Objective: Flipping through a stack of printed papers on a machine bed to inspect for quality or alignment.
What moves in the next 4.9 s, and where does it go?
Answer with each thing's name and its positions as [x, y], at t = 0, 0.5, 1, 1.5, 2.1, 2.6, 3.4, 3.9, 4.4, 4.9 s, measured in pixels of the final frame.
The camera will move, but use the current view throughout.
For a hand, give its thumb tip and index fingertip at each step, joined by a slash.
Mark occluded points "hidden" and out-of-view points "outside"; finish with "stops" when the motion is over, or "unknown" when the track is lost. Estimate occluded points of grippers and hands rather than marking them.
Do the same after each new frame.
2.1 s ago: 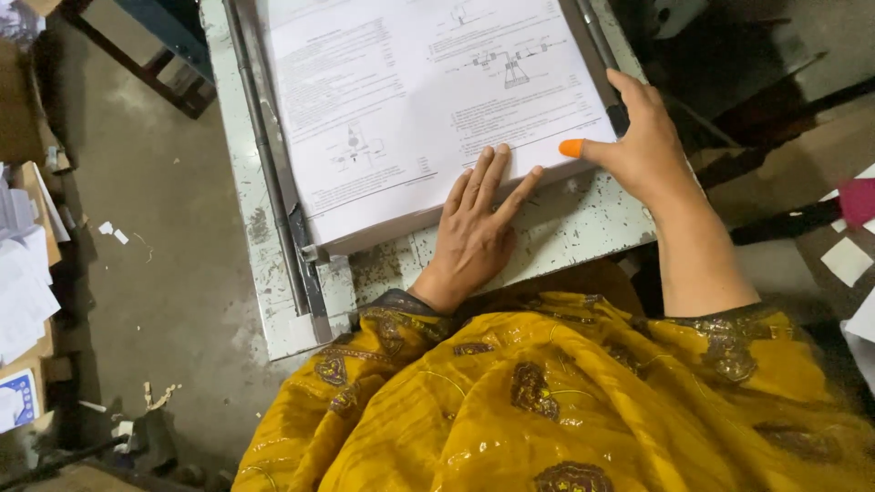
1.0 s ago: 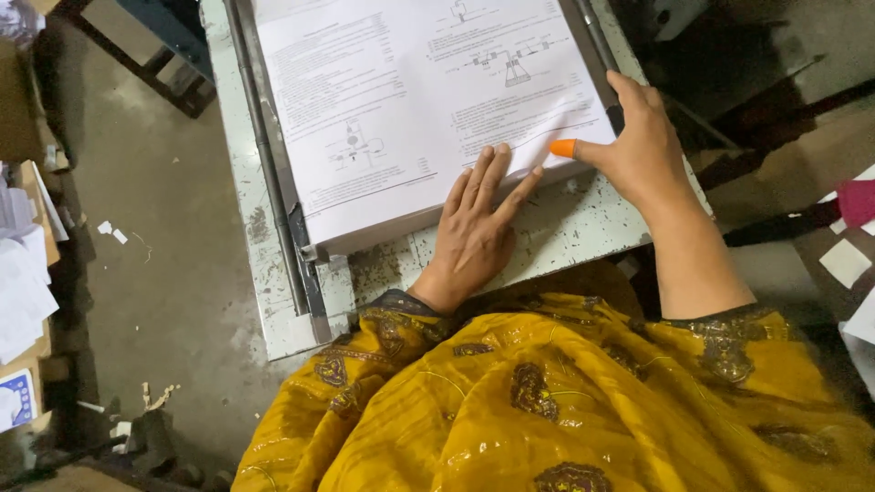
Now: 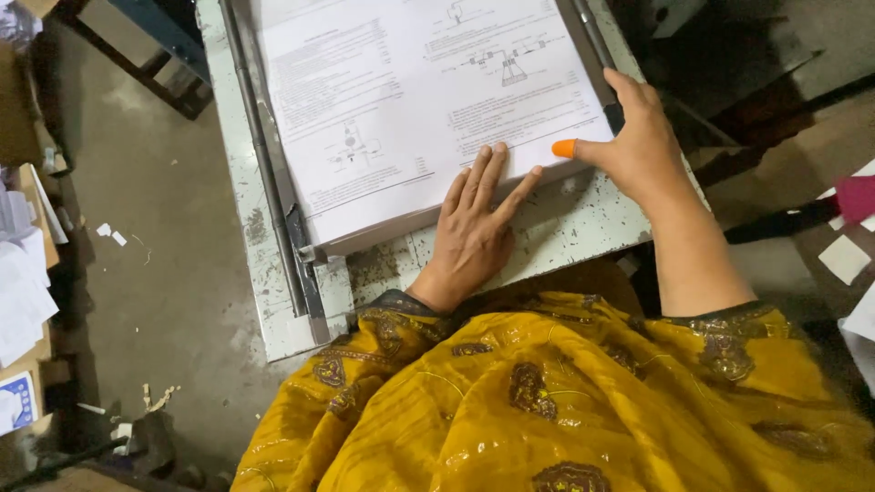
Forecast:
left hand: [493, 216]/[536, 171] [493, 216]/[535, 169] [494, 216]/[536, 171] [490, 213]/[537, 170] [498, 219]/[538, 170] [483, 217]/[513, 167] stops

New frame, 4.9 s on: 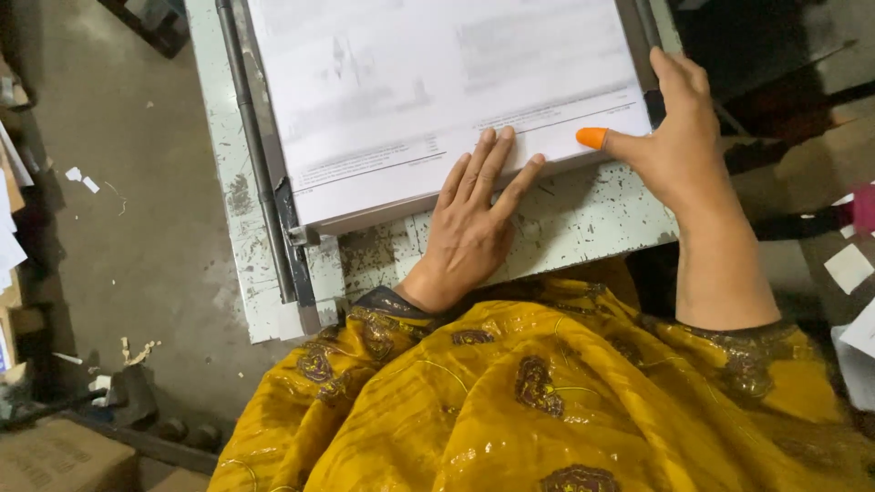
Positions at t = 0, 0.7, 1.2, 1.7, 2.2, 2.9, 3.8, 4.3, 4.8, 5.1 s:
stack of printed paper sheets: [450, 82] [449, 80] [446, 79] [447, 81] [448, 81] [449, 62] stops

